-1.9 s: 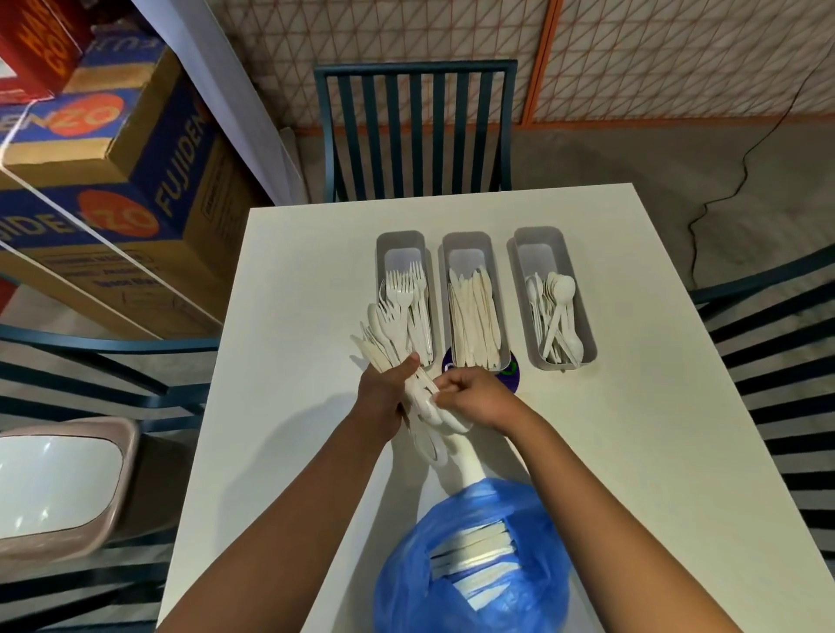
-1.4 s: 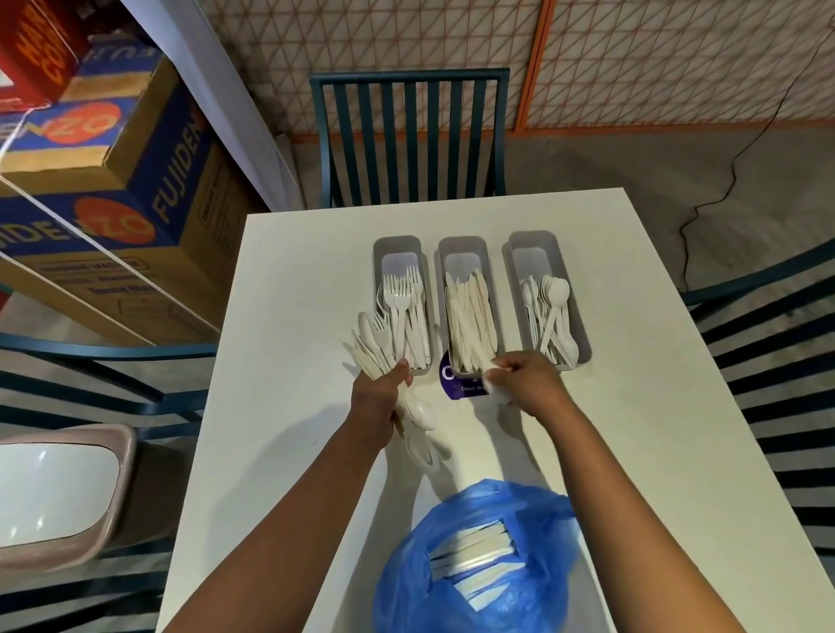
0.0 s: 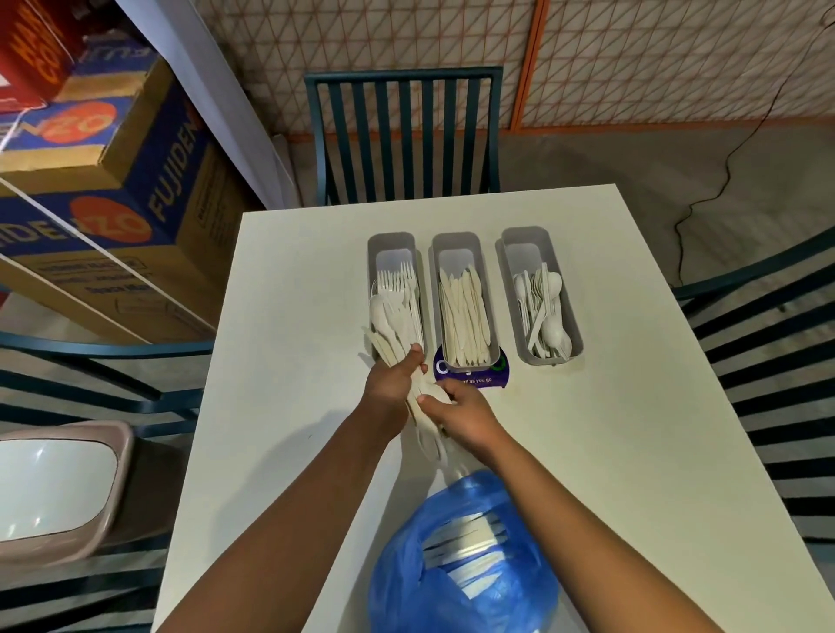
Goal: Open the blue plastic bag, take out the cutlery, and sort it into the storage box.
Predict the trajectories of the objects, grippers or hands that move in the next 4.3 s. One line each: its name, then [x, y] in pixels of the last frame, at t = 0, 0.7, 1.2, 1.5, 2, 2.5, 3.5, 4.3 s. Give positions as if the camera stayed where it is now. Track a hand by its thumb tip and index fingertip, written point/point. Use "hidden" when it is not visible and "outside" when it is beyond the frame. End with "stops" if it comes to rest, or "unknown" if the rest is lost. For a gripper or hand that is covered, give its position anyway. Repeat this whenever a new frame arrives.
bunch of white plastic cutlery: [406, 375] [405, 384] [374, 382] [371, 376] [367, 373] [383, 375] [400, 378] [397, 352]
white plastic fork: hidden [410, 354] [423, 289] [410, 297] [408, 308] hidden hidden hidden
white plastic spoon: hidden hidden hidden hidden [380, 366] [421, 345] [557, 303] hidden
left hand: [419, 347]/[421, 351] [420, 374]/[419, 364] [388, 365]/[386, 361] [385, 354]/[384, 355] [384, 342]/[385, 344] [397, 347]/[398, 348] [416, 355]/[414, 358] [410, 332]/[415, 337]
right hand: [420, 396]/[419, 389] [429, 387]/[420, 392] [432, 337]/[428, 341] [419, 333]/[416, 332] [386, 364]/[386, 361] [446, 365]/[436, 368] [580, 329]/[571, 326] [421, 373]/[418, 376]

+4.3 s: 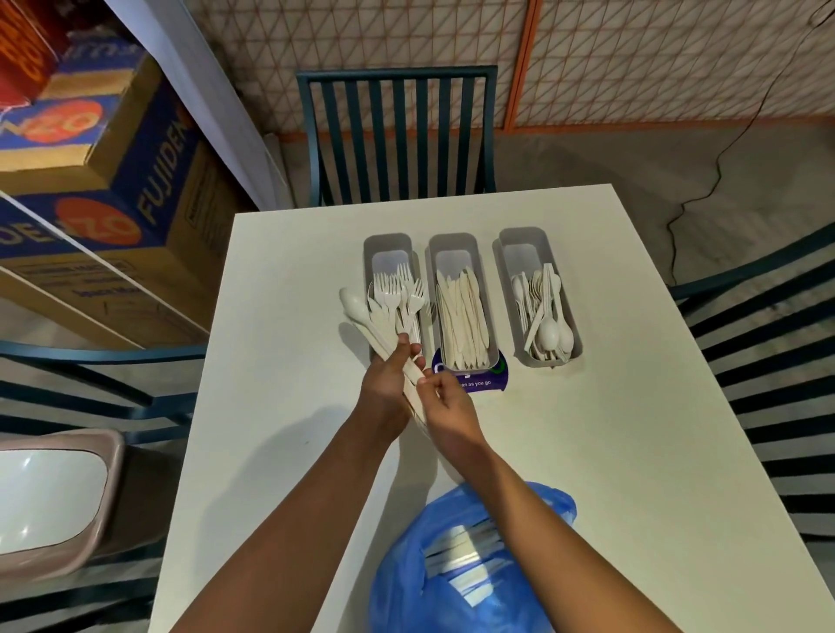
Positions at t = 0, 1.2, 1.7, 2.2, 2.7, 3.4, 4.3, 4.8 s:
bunch of white plastic cutlery: [395, 356] [440, 405] [426, 412] [413, 407] [416, 397] [399, 372] [404, 375] [385, 370]
white plastic spoon: hidden [472, 351] [566, 339] [570, 291] [556, 305] hidden hidden hidden
white plastic knife: hidden hidden hidden hidden hidden hidden [420, 373] [448, 340]
left hand: [408, 336]/[413, 341] [475, 396]/[471, 402] [461, 395]/[453, 402] [439, 382]/[441, 393] [439, 364]/[439, 382] [410, 347]/[417, 354] [414, 361]/[424, 359] [397, 354]/[400, 354]
right hand: [420, 378]/[417, 381] [482, 328]/[476, 326] [582, 318]/[571, 313] [582, 264]/[580, 258] [567, 304]/[571, 287] [421, 387]/[420, 383] [452, 389]/[433, 378] [491, 370]/[473, 358]

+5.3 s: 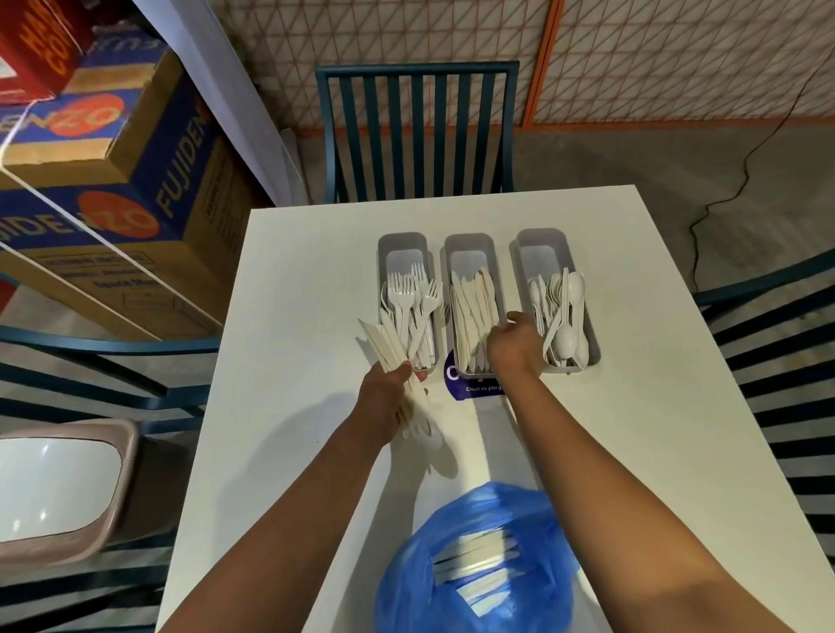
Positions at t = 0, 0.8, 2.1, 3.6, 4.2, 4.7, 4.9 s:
bunch of white plastic cutlery: [398, 376] [414, 377] [410, 385] [410, 369] [404, 394] [405, 410] [419, 409]
white plastic knife: hidden [428, 357] [426, 383] [496, 325] hidden hidden hidden
white plastic knife: hidden hidden hidden hidden [419, 398] [475, 347] [490, 327]
left hand: [409, 363]/[409, 361] [422, 364]/[429, 361] [421, 374]/[431, 370] [418, 360]/[425, 356] [411, 376]/[416, 367] [411, 383]/[421, 385] [421, 393]/[428, 386]
right hand: [504, 330]/[509, 314] [445, 386]/[441, 386] [438, 399]/[431, 403] [500, 347]/[495, 350] [428, 414]/[424, 409] [492, 393]/[490, 399] [500, 364]/[497, 369]

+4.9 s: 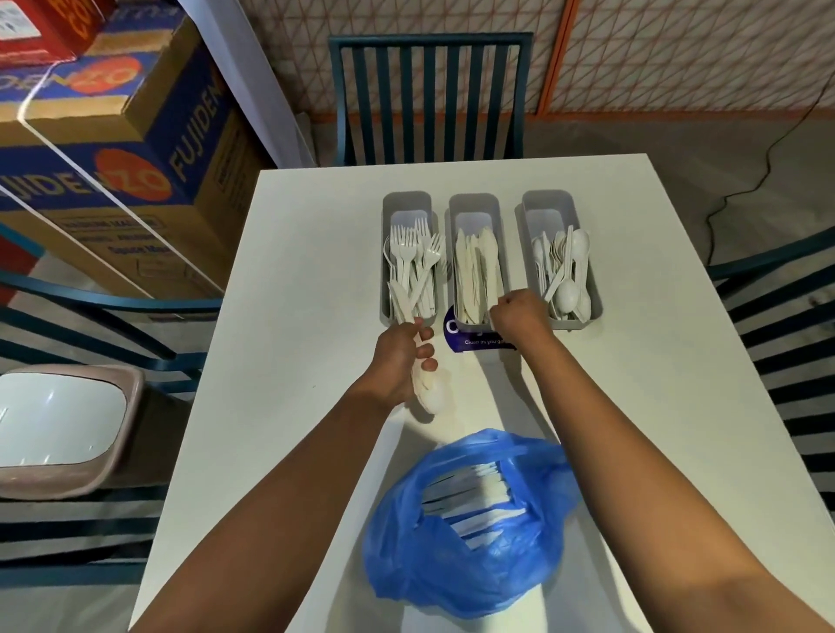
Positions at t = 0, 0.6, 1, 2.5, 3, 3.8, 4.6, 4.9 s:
bunch of white plastic cutlery: [416, 348] [416, 330] [419, 333] [415, 341] [418, 336] [420, 307] [428, 297] [416, 297]
white plastic spoon: hidden hidden hidden [426, 359] [436, 353] [564, 231] hidden hidden
white plastic spoon: hidden hidden hidden hidden hidden [428, 324] [448, 311] [464, 286]
left hand: [419, 333]/[426, 325] [423, 303]/[430, 306] [433, 307]/[439, 307] [418, 327]/[432, 321] [415, 317]/[424, 313] [436, 290]/[434, 287] [442, 275]/[444, 272] [431, 274]/[441, 272]
right hand: [500, 311]/[496, 314] [496, 277]/[499, 285] [429, 356]/[433, 360] [433, 347]/[432, 355] [452, 362]/[439, 367] [577, 239]/[580, 239] [462, 319]/[464, 331] [484, 316]/[490, 328]

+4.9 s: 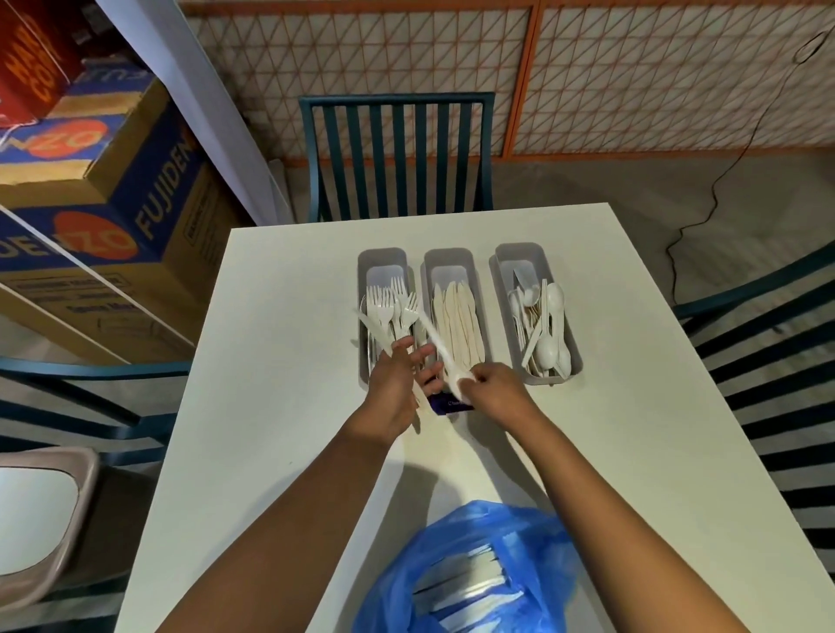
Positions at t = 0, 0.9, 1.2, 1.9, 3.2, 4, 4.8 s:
blue plastic bag: [467, 574] [467, 574] [467, 574] [467, 574] [467, 574] [470, 610] [452, 551]
bunch of white plastic cutlery: [394, 365] [400, 353] [420, 357] [419, 362] hidden hidden hidden
white plastic spoon: [444, 355] [512, 280] [513, 281] [513, 281] hidden hidden hidden
left hand: [409, 342]/[419, 339] [411, 359]/[418, 344] [435, 359]/[437, 341] [426, 366]/[437, 362] [454, 331]/[450, 317] [471, 571]/[471, 562] [455, 573]/[449, 526]
right hand: [465, 382]/[472, 396] [527, 265]/[549, 276] [441, 374]/[450, 390] [441, 387]/[445, 401] [461, 452]/[494, 401] [497, 532]/[506, 482] [510, 511]/[503, 516]

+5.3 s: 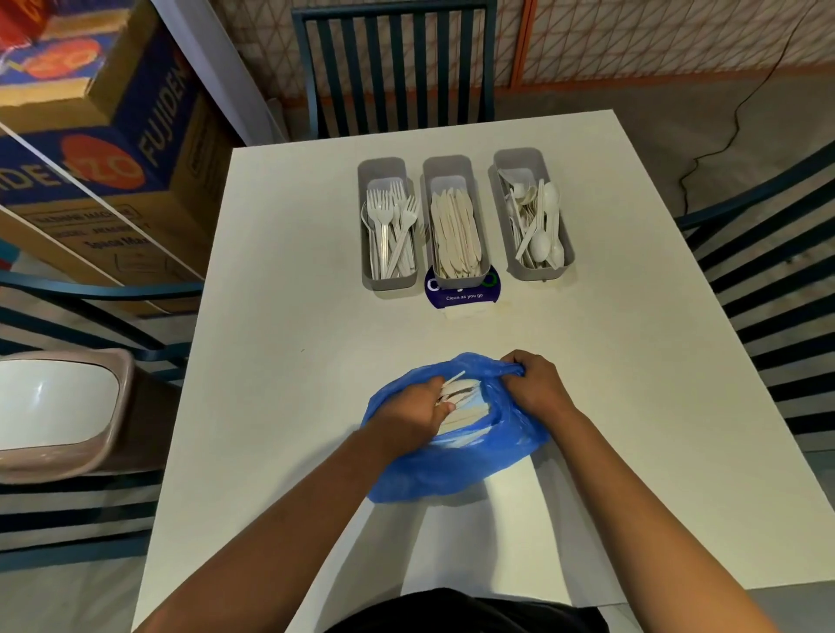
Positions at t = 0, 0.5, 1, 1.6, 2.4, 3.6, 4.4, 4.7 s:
small bunch of white plastic cutlery: [450, 398] [419, 333] [403, 301] [421, 270] [419, 231] [416, 236] [350, 246] [352, 238]
white plastic spoon: hidden [434, 361] [427, 317] [522, 229] [535, 176] hidden hidden hidden
white plastic fork: hidden hidden hidden hidden hidden [447, 207] [394, 189] [396, 190]
left hand: [451, 396]/[450, 374] [423, 304]/[433, 307] [415, 290]/[428, 280] [433, 258]/[435, 254] [425, 230]/[437, 224] [428, 229]/[434, 226] [367, 248]/[371, 244] [369, 243]/[372, 236]
right hand: [506, 375]/[498, 378] [476, 334]/[466, 338] [433, 328]/[436, 335] [541, 254]/[536, 247] [544, 174]/[552, 179] [447, 252]/[454, 259] [394, 177]/[404, 181] [400, 163]/[424, 177]

